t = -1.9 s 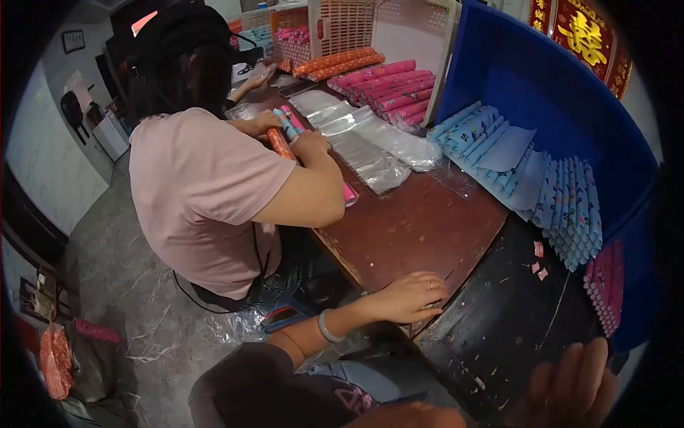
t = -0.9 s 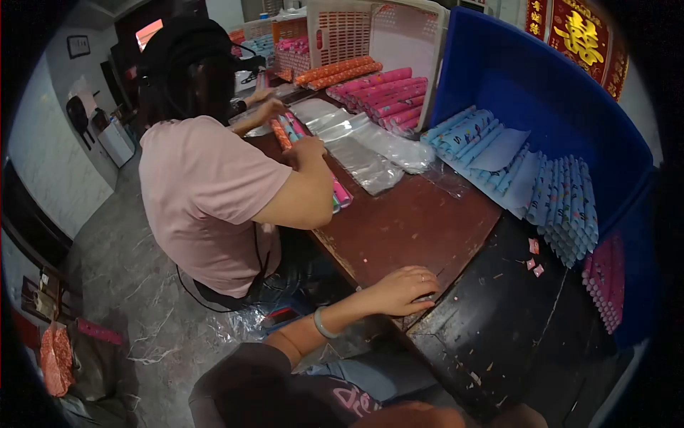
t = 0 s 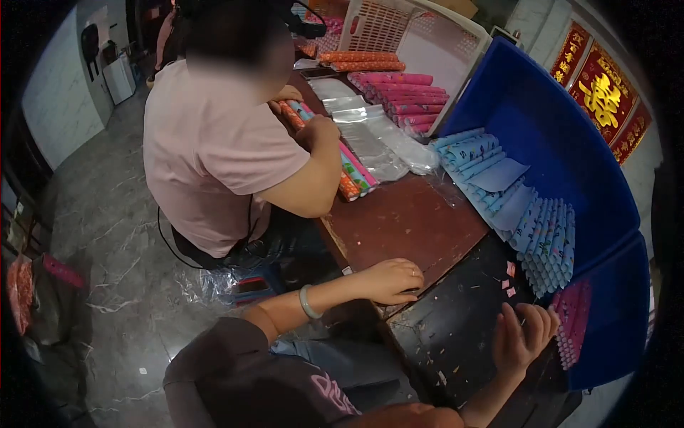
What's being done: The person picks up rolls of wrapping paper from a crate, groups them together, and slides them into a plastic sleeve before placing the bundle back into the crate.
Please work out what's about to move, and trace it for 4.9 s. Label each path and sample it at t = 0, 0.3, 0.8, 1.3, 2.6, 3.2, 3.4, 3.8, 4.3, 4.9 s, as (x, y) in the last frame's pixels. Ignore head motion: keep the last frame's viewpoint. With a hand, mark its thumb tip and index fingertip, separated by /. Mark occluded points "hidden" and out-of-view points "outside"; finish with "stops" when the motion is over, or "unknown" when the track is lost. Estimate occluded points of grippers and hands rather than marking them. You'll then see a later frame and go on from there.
bundle of orange, blue and pink wrapping paper rolls: (327, 148) (327, 148) (394, 195) (407, 209) (440, 305) (448, 295) (452, 289) (451, 291) (452, 291) (457, 296)
left hand: (413, 300)/(418, 288) (413, 303)/(416, 293) (407, 299)/(410, 294) (406, 287)/(413, 278) (405, 299)/(423, 267) (418, 282)/(434, 257) (421, 277)/(437, 252) stops
right hand: (503, 315)/(510, 305) (427, 256)/(444, 224) (402, 243)/(427, 208) (410, 237)/(426, 209) (447, 363)/(468, 332) (452, 353)/(474, 324) (454, 348)/(477, 319) (452, 348)/(476, 320) stops

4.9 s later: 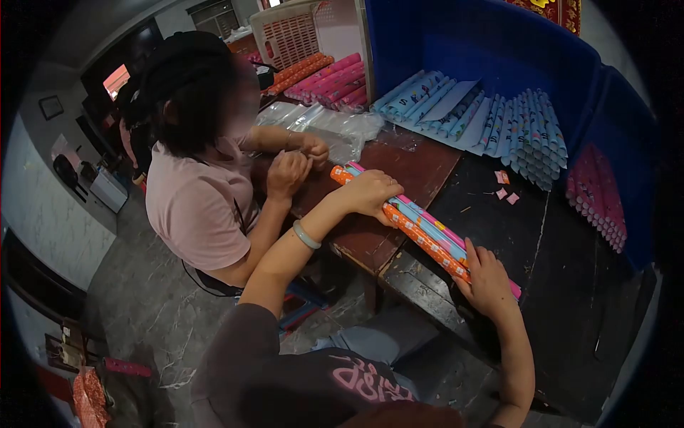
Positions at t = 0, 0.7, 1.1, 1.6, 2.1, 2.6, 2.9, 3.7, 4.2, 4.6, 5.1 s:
bundle of orange, blue and pink wrapping paper rolls: (415, 220) (413, 218) (418, 218) (415, 219) (460, 255) (480, 294) (490, 304) (471, 288) (435, 264) (457, 296) (452, 291)
clear plastic sleeve: (283, 148) (283, 148) (283, 148) (283, 148) (283, 148) (283, 148) (370, 206) (403, 238) (439, 266) (478, 308) (474, 307)
left hand: (393, 225)/(396, 195) (391, 222)/(393, 193) (396, 223)/(400, 192) (392, 224)/(397, 193) (441, 271)/(444, 235) (419, 274)/(461, 232) (415, 267)/(442, 238) (466, 316)/(503, 273) (468, 339)/(496, 307) (474, 357)/(513, 326) (476, 361)/(518, 320)
right hand: (458, 281)/(470, 241) (454, 280)/(468, 239) (457, 282)/(474, 242) (459, 284)/(473, 244) (505, 328)/(521, 286) (515, 353)/(532, 313) (565, 360)/(575, 342) (548, 361)/(560, 343) (509, 352)/(524, 327) (510, 359)/(542, 347) (552, 402)/(561, 397)

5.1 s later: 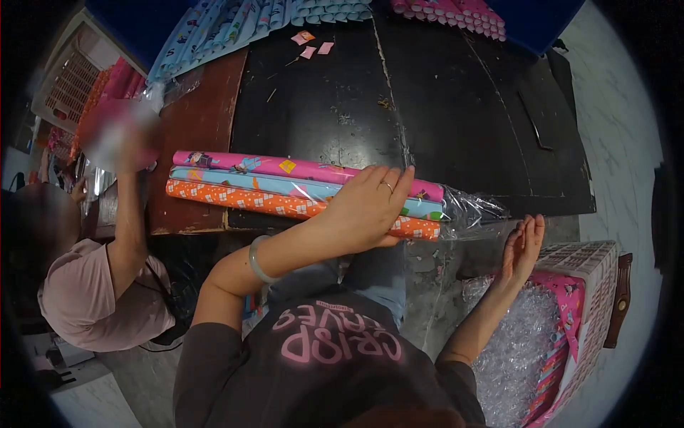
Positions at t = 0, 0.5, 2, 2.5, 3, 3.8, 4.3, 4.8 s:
bundle of orange, blue and pink wrapping paper rolls: (301, 192) (301, 194) (270, 188) (273, 189) (274, 189) (289, 187) (301, 193) (297, 191)
clear plastic sleeve: (331, 196) (320, 195) (284, 188) (281, 190) (280, 191) (298, 187) (316, 193) (311, 191)
left hand: (395, 240)/(408, 169) (308, 228)/(303, 144) (310, 224)/(297, 147) (311, 227)/(299, 149) (310, 228)/(300, 149) (314, 225)/(304, 149) stops
right hand: (530, 225)/(536, 215) (465, 223)/(450, 215) (469, 221)/(471, 215) (464, 211)/(462, 218) (460, 215)/(459, 221) (455, 220)/(452, 227) (445, 255)/(442, 256) (446, 233)/(448, 243)

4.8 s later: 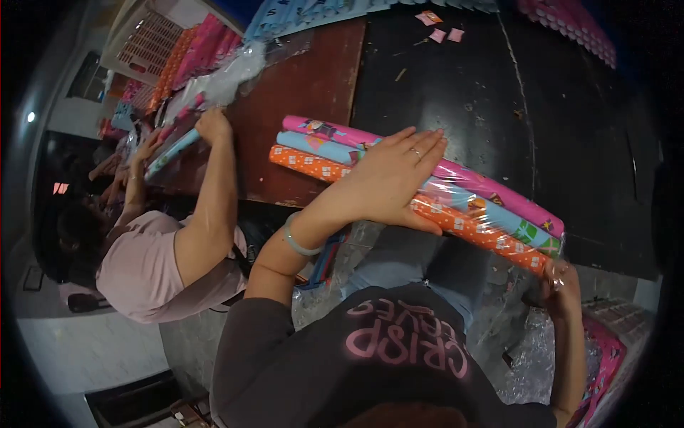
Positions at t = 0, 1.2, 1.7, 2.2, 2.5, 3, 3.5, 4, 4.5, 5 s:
bundle of orange, blue and pink wrapping paper rolls: (423, 188) (431, 187) (437, 193) (429, 184) (431, 184) (434, 189) (436, 197) (451, 211) (476, 230) (492, 248)
clear plastic sleeve: (444, 196) (453, 194) (452, 201) (452, 192) (454, 193) (456, 198) (451, 206) (464, 228) (483, 247) (485, 256)
left hand: (436, 228)/(441, 141) (446, 232)/(451, 146) (447, 228)/(456, 145) (444, 232)/(452, 149) (444, 235)/(451, 150) (443, 235)/(453, 150) (445, 234)/(457, 150) (440, 246)/(470, 163) (443, 258)/(481, 174) (443, 269)/(492, 188)
right hand: (546, 266)/(543, 277) (564, 286)/(566, 256) (552, 284)/(556, 263) (562, 266)/(559, 262) (561, 259)/(557, 263) (551, 287)/(554, 286) (548, 285)/(548, 281) (593, 324)/(600, 296) (568, 336)/(569, 337) (585, 316)/(582, 279)

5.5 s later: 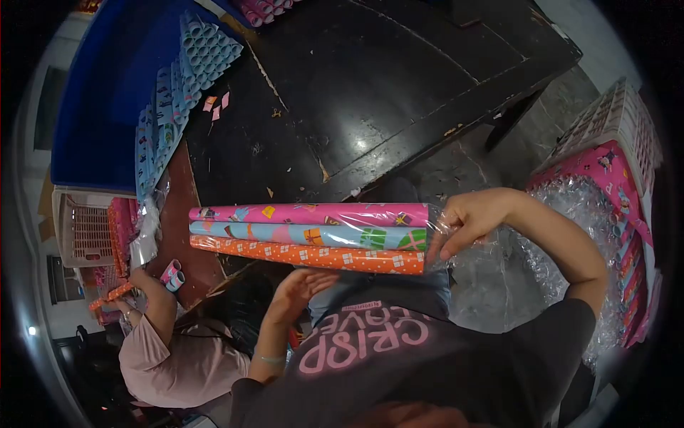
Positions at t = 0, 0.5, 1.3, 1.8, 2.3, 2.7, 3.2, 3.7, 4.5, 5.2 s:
bundle of orange, blue and pink wrapping paper rolls: (301, 235) (429, 236) (582, 305) (623, 239) (623, 239) (623, 239) (623, 239) (623, 239) hidden hidden
clear plastic sleeve: (326, 236) (440, 255) (572, 321) (615, 249) (613, 245) (613, 245) (613, 245) (613, 245) hidden hidden
left hand: (279, 303)/(313, 273) (449, 268)/(458, 249) (600, 318)/(597, 318) (574, 286)/(575, 284) (502, 262)/(508, 265) (470, 257)/(476, 261) (432, 240)/(437, 240) (393, 235)/(399, 231) (201, 294)/(195, 286) (198, 267)/(197, 265)
right hand: (445, 263)/(430, 263) (486, 361)/(482, 355) (517, 380)/(523, 364) (616, 266)/(609, 253) (599, 281)/(593, 271) (637, 285)/(639, 274) (621, 247)/(637, 239) (621, 243)/(637, 226) (275, 287)/(269, 270) (220, 240)/(209, 239)

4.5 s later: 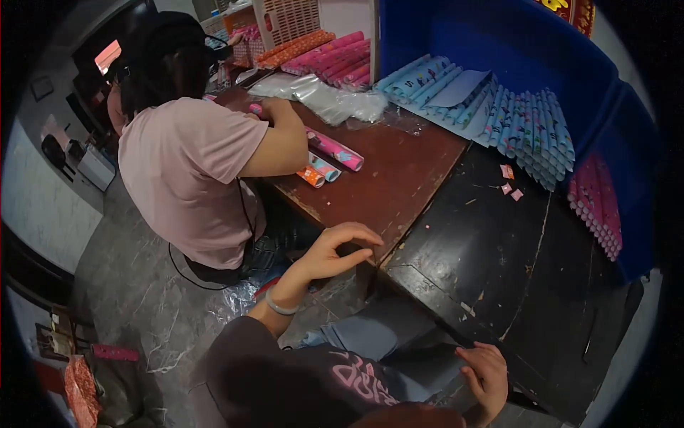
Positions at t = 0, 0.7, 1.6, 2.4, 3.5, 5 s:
bundle of orange, blue and pink wrapping paper rolls: (310, 152) (310, 152) (310, 152) (310, 152) (310, 152) (383, 178)
left hand: (370, 255)/(378, 245) (384, 229)/(382, 223) (387, 230)/(384, 224) (389, 233)/(385, 226) (388, 235)/(385, 227) (397, 245)/(402, 209)
right hand: (457, 369)/(459, 352) (433, 260)/(427, 242) (411, 244)/(402, 226) (405, 251)/(399, 233) (407, 249)/(399, 226) (416, 242)/(429, 201)

